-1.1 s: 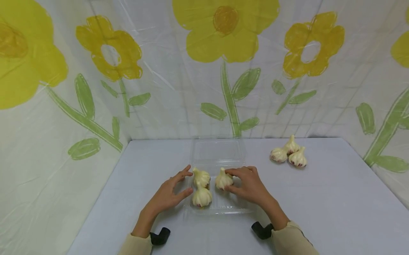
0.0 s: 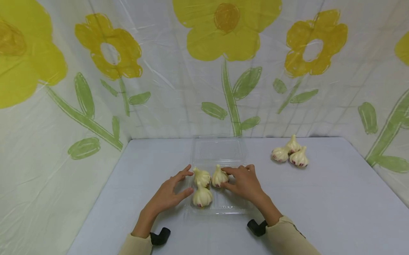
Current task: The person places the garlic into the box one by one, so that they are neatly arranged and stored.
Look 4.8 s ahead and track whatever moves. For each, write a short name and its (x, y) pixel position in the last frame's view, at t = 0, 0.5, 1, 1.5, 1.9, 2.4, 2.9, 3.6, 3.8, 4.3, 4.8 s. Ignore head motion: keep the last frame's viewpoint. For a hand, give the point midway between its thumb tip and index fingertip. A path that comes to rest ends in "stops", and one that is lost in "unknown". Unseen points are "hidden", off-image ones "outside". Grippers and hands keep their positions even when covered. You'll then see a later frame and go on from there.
right hand: (219, 178) (219, 176) (224, 172) (227, 174) (229, 173) (237, 167) (249, 161) (269, 158) (275, 157) (290, 156) (305, 158)

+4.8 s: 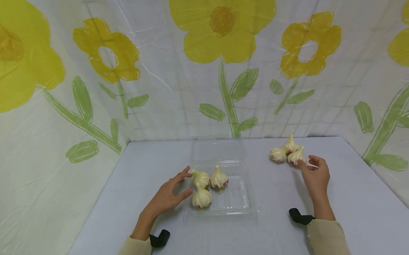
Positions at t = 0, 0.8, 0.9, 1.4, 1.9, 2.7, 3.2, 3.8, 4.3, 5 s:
white garlic bulb: (296, 157) (296, 157) (296, 157) (296, 157) (296, 158) (296, 161) (296, 161) (292, 158) (286, 157) (270, 156)
right hand: (302, 158) (301, 161) (301, 161) (300, 160) (296, 158) (296, 161) (296, 161) (292, 159) (287, 156) (270, 156)

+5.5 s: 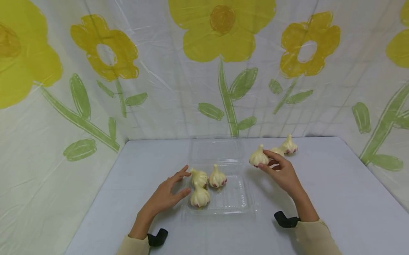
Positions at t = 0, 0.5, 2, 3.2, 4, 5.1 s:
white garlic bulb: (259, 157) (252, 160) (234, 171) (220, 195) stops
right hand: (259, 158) (252, 161) (233, 171) (219, 195) stops

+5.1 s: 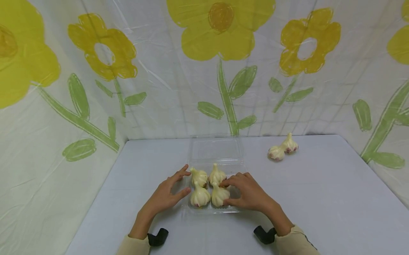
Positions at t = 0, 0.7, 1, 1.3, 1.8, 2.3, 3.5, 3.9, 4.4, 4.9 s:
right hand: (219, 195) (220, 188) (224, 181) (234, 172) (245, 165) (262, 160) (281, 159) (281, 156) (277, 152) (275, 153)

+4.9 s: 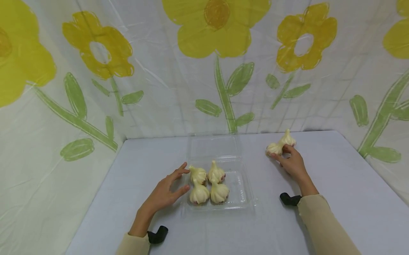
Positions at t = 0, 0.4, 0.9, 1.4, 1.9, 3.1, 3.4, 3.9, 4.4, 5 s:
white garlic bulb: (275, 149) (275, 149) (275, 150) (276, 152) (275, 153) (258, 151) (253, 152) (246, 155) (238, 162) (233, 168)
right hand: (273, 150) (273, 151) (273, 150) (274, 153) (276, 154) (258, 154) (254, 155) (246, 158) (239, 164) (234, 170)

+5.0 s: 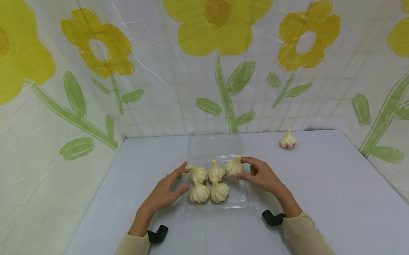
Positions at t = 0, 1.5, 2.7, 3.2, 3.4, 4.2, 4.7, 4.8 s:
right hand: (235, 170) (232, 174) (233, 170) (233, 168) (233, 168) (246, 158) (258, 157) (260, 157)

